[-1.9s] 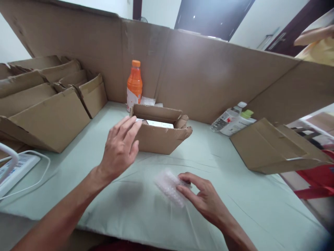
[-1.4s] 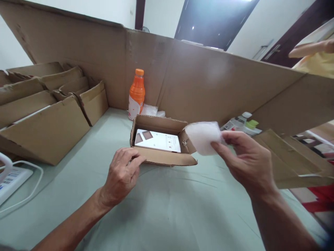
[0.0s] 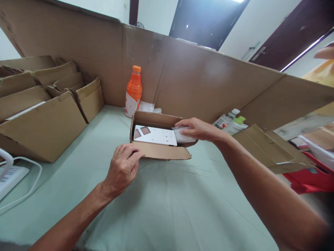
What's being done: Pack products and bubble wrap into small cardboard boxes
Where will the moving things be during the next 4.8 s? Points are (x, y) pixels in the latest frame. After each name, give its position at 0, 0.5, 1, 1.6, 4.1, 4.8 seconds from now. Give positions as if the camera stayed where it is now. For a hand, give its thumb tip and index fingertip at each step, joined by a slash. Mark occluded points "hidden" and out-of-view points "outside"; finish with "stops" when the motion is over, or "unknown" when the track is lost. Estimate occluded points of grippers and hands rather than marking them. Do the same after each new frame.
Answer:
small cardboard box with white product: (161, 138) (162, 137) (155, 139) (156, 141) (237, 150) (237, 150)
left hand: (136, 156)/(144, 154) (136, 155)/(146, 153) (136, 143)/(143, 134) (140, 147)/(136, 135) (184, 203)/(192, 190) (182, 243)/(190, 225)
right hand: (184, 132)/(175, 131) (182, 133)/(177, 125) (186, 133)/(182, 128) (177, 154)/(180, 156) (233, 174)/(241, 171) (214, 180)/(213, 173)

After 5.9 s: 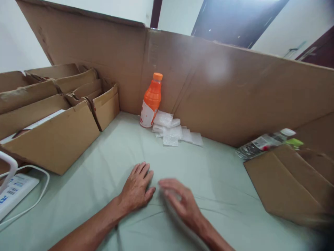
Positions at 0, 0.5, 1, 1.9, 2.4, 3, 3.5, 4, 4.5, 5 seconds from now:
small cardboard box with white product: (52, 137) (52, 137) (59, 131) (144, 203) (163, 164) (169, 167) (164, 164) (164, 171) stops
bubble wrap strip: (164, 119) (164, 119) (164, 119) (164, 119) (164, 119) (164, 120) (222, 166) (201, 222) outside outside
left hand: (152, 188)/(153, 173) (156, 188)/(154, 170) (67, 122)/(67, 104) (95, 223)/(84, 187) (140, 179)/(133, 158) (137, 178)/(131, 162) (138, 178)/(129, 160) (132, 195)/(117, 169) outside outside
right hand: (166, 194)/(159, 189) (162, 164)/(159, 157) (162, 163)/(159, 157) (187, 234)/(178, 211) (187, 188)/(181, 179) (168, 118)/(172, 115) (227, 167)/(225, 165) outside/(218, 249) outside outside

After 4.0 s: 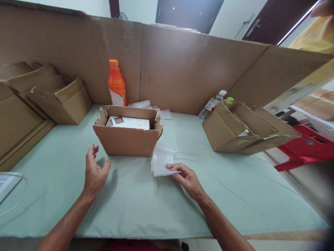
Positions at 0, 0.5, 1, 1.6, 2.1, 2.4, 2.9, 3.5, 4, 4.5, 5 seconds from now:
bubble wrap strip: (163, 162) (153, 186) (147, 196) (154, 211) (157, 195) (158, 197) (157, 192) (155, 193) (152, 188) (151, 188) (148, 206)
left hand: (111, 159)/(95, 144) (139, 202)/(149, 188) (131, 209)/(139, 208) (129, 227)/(138, 234) (138, 225)/(144, 228) (144, 213)/(144, 221) (146, 203)/(150, 189) (142, 212)/(147, 196) (143, 214)/(149, 195) (141, 194)/(139, 177) (144, 205)/(134, 180)
right hand: (173, 172)/(174, 173) (158, 202)/(166, 200) (168, 191)/(168, 185) (175, 180)/(168, 182) (165, 162)/(160, 156) (164, 188)/(158, 178) outside/(157, 228) (172, 219)/(166, 209) (161, 211)/(154, 205) (159, 205)/(154, 197) (157, 220)/(158, 188)

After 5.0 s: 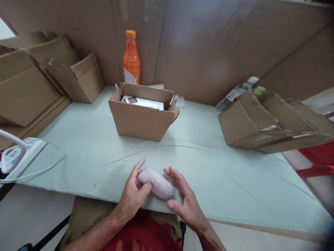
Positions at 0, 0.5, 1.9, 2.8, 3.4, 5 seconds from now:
small cardboard box with white product: (144, 115) (144, 115) (150, 115) (149, 115) (158, 128) (187, 163)
bubble wrap strip: (157, 183) (191, 136) (173, 106) (182, 126) stops
left hand: (154, 182)/(144, 160) (122, 135)/(113, 123) (124, 132)/(117, 120) (124, 132)/(117, 120) (131, 142)/(129, 131) (168, 202)/(163, 173)
right hand: (164, 196)/(167, 170) (195, 136)/(193, 131) (169, 107)/(170, 107) (182, 99)/(179, 103) (175, 154)/(177, 145) (175, 210)/(209, 187)

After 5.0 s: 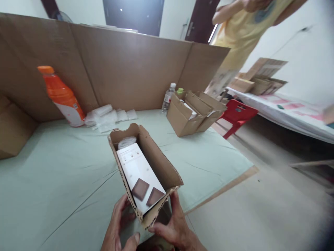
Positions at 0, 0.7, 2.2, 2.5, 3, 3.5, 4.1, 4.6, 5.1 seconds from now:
small cardboard box with white product: (144, 174) (154, 167) (221, 142) stops
small cardboard box with snack packets: (15, 129) (15, 129) (15, 129) (15, 129) (8, 124) (36, 143) (78, 185) (96, 152) (108, 155)
left hand: (137, 227)/(129, 195) (153, 224)/(141, 192) (118, 205)/(125, 189) (88, 201)/(95, 184) outside outside (45, 216)/(42, 212) (71, 171)/(62, 164) (73, 180)/(75, 182)
right hand: (151, 228)/(171, 185) (154, 205)/(185, 177) (186, 181)/(185, 174) outside/(101, 244) (107, 185)/(99, 184) (110, 178)/(103, 175) (109, 187)/(106, 170) (117, 151)/(114, 142) (117, 117)/(115, 116)

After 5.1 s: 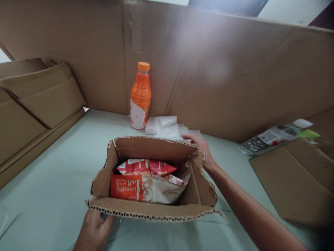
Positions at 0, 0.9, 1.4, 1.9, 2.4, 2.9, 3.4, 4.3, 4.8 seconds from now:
small cardboard box with snack packets: (151, 181) (142, 173) (142, 189) stops
long bubble wrap strip: (172, 134) (206, 213) (196, 218) (194, 235) outside outside outside outside outside
left hand: (113, 206)/(112, 203) (112, 206)/(100, 178) outside outside outside outside outside outside outside
right hand: (184, 141)/(179, 138) outside/(226, 241) outside/(205, 230) outside outside outside outside outside outside

